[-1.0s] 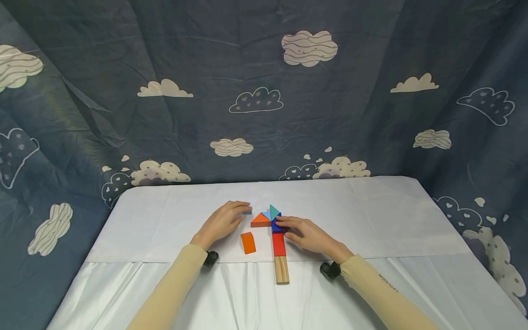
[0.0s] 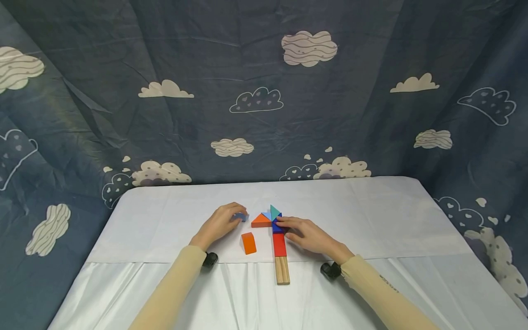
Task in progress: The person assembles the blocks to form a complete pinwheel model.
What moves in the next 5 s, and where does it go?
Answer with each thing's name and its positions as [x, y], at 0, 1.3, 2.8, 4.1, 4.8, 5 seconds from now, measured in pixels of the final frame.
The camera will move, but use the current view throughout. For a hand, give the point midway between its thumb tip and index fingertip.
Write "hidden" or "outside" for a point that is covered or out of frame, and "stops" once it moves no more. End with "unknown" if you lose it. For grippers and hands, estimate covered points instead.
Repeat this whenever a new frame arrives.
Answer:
small light blue triangular block: [241, 217] [240, 219] [260, 227] [264, 227] stops
left hand: [252, 217] [247, 218] [268, 226] [267, 233] [266, 233] [261, 236]

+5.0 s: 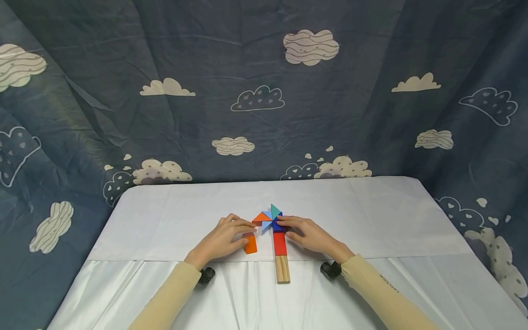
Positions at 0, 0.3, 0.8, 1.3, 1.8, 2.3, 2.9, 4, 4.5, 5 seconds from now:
orange triangular block: [250, 244] [250, 244] [251, 246] [255, 247] [253, 245] [253, 242] [262, 237] [267, 236] stops
left hand: [262, 234] [259, 239] [259, 241] [262, 242] [262, 237] [258, 241] [270, 240] stops

